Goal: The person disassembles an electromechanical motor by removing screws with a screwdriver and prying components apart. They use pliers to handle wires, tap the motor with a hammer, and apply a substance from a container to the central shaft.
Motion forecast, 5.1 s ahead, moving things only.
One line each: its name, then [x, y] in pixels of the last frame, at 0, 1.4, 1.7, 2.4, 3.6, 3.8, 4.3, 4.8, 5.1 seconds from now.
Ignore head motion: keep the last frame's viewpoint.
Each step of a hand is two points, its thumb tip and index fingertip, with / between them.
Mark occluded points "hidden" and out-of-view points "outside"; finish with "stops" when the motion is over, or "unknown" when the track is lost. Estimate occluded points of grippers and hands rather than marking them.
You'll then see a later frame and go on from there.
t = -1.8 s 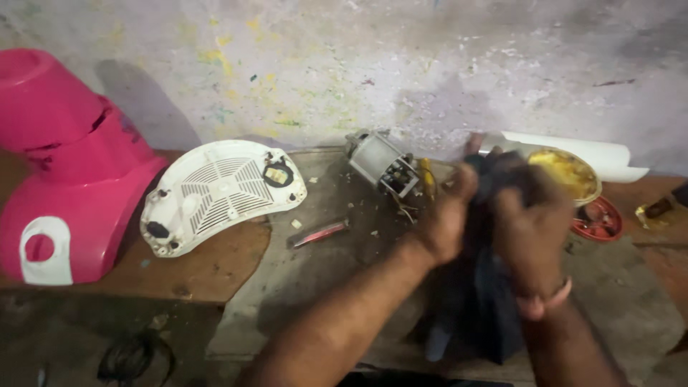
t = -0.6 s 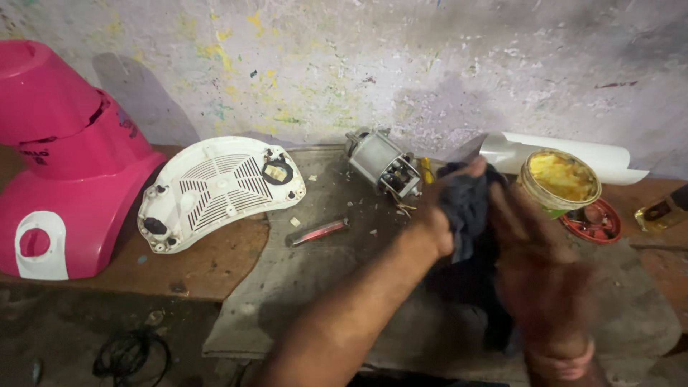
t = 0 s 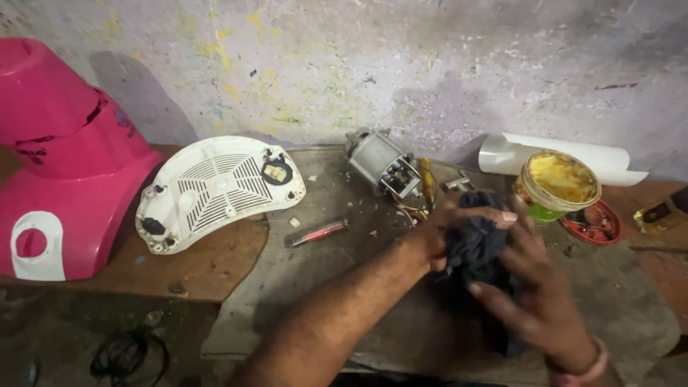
dark cloth rag: [475, 249] [542, 261] [680, 236] hidden [633, 264] stops
green-handled screwdriver: hidden [497, 210] [497, 210] [497, 210] [443, 193] [446, 197] [438, 206] [436, 206] [434, 198]
left hand: [494, 217]/[498, 217] [549, 237]/[568, 214] [533, 318]/[549, 310] [388, 141]/[381, 119] [388, 157]/[384, 133] [390, 159]/[391, 140] [390, 162]/[393, 147] [390, 163]/[392, 147] [388, 162]/[391, 138]
right hand: [483, 286]/[484, 239] [510, 277]/[565, 225] [635, 233]/[674, 218] [647, 237]/[666, 229] [451, 218]/[456, 195] [453, 221]/[460, 195] [443, 227]/[448, 211] [439, 227]/[443, 211] [443, 229]/[440, 205]

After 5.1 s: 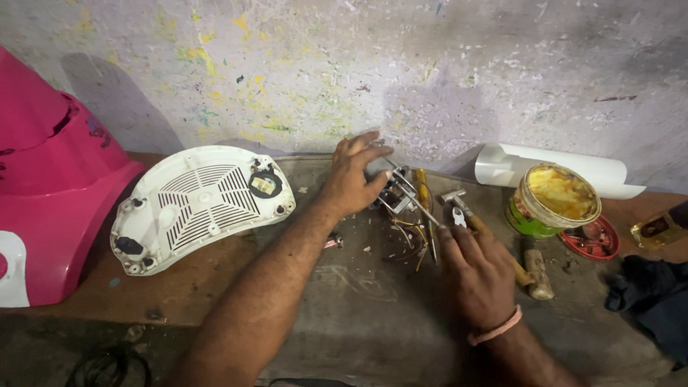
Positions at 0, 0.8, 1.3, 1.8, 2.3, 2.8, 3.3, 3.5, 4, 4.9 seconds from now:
grey electric motor with wires: [387, 181] [384, 176] [383, 176] [385, 176] [370, 175] stops
green-handled screwdriver: [441, 228] [446, 226] [444, 226] [446, 226] [450, 196] [426, 190] stops
left hand: [387, 175]/[390, 150] [386, 164]/[371, 138] [386, 164]/[370, 139] [386, 165]/[369, 138] [334, 142]/[335, 145] [342, 141]/[341, 147] stops
right hand: [446, 251]/[443, 226] [441, 239]/[460, 235] [438, 235]/[457, 233] [437, 233]/[457, 232] [429, 205]/[442, 199] [408, 198]/[421, 199] stops

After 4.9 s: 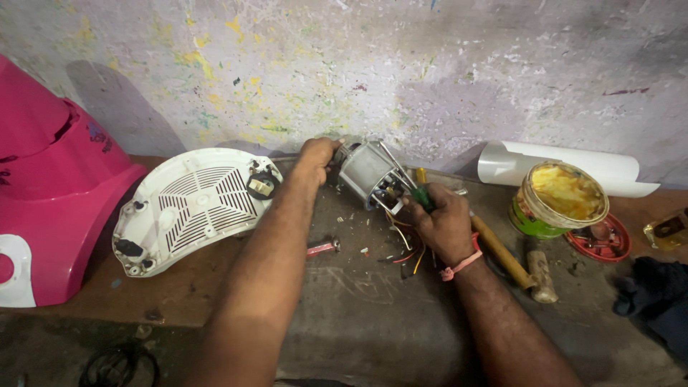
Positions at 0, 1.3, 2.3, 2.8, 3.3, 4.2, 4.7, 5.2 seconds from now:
green-handled screwdriver: [419, 193] [420, 194] [418, 194] [437, 218] [432, 248] [427, 242] stops
left hand: [345, 140]/[342, 147] [347, 137]/[343, 144] [344, 131]/[334, 143] [391, 217]/[365, 142] [396, 218]/[367, 142] [396, 216]/[359, 135] stops
right hand: [408, 200]/[422, 203] [410, 199]/[422, 200] [408, 201]/[420, 201] [433, 227]/[441, 205] [429, 263]/[436, 237] [426, 253]/[444, 249] [422, 249]/[442, 249] [423, 246]/[441, 246]

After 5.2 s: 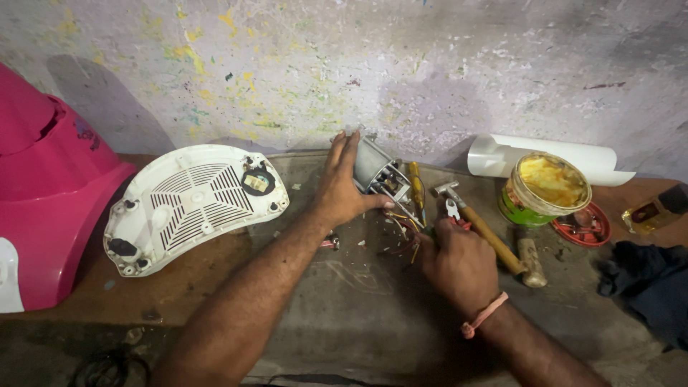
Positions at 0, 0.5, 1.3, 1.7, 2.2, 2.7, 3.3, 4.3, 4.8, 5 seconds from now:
green-handled screwdriver: [427, 230] [428, 237] [474, 200] stops
small wooden-handled hammer: [484, 230] [484, 230] [484, 230] [484, 230] [484, 230] [484, 230] [484, 230] [477, 214] [476, 213] [474, 207]
left hand: [391, 207]/[353, 131] [390, 208]/[351, 129] [325, 139]/[325, 139] [333, 135]/[333, 139] [336, 135]/[332, 145] [332, 139]/[335, 145] [335, 135]/[332, 146] [389, 145]/[316, 154] [376, 148]/[337, 159] [349, 138]/[352, 142]
right hand: [420, 236]/[437, 235] [416, 238]/[435, 239] [407, 189]/[415, 169] [390, 197]/[403, 166] [383, 206]/[404, 170] [381, 209]/[404, 172] [380, 209]/[403, 169] [463, 191]/[470, 188] [456, 204]/[472, 193] [454, 196]/[471, 184]

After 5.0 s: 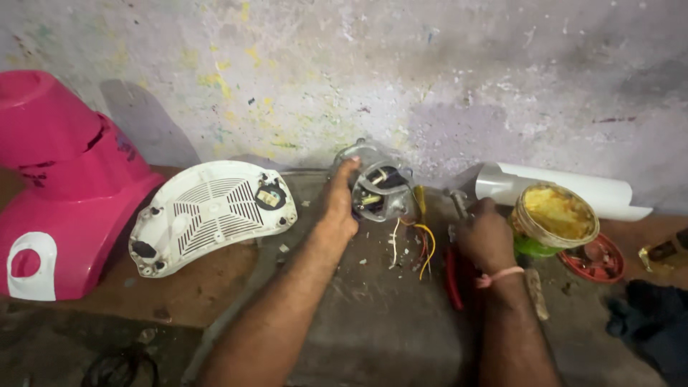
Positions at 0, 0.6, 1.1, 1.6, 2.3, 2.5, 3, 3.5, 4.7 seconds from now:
grey electric motor with wires: [375, 183] [366, 175] [362, 174] [358, 171] [389, 188] [390, 190] stops
small wooden-handled hammer: [475, 231] [428, 221] [422, 224] [452, 202] [472, 246] stops
left hand: [356, 159]/[361, 163] [339, 155]/[360, 157] [337, 155]/[354, 159] [344, 159]/[350, 154] [390, 217]/[359, 132] [388, 218]/[364, 134] [387, 219]/[368, 133] [388, 220]/[369, 135] [391, 220]/[380, 149]
right hand: [458, 219]/[476, 209] [412, 214]/[420, 184] [408, 213]/[416, 189] [435, 204]/[443, 180] [410, 145]/[405, 130] [407, 157]/[409, 150] [401, 146]/[414, 153] [398, 147]/[418, 162] [406, 156]/[418, 161]

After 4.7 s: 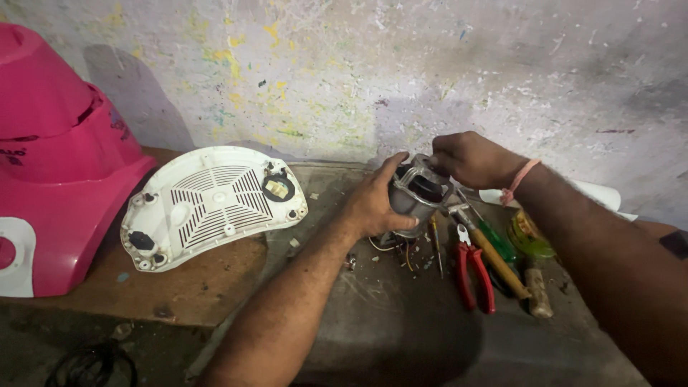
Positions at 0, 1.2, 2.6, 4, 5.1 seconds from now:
grey electric motor with wires: [417, 196] [418, 197] [407, 184] [497, 222] [483, 218]
left hand: [414, 225]/[404, 151] [414, 226]/[405, 150] [414, 197]/[397, 146] [422, 209]/[416, 190] [422, 217]/[413, 199]
right hand: [432, 160]/[442, 166] [433, 158]/[442, 160] [407, 212]/[426, 181] [483, 232]/[516, 216] [460, 226]/[506, 204]

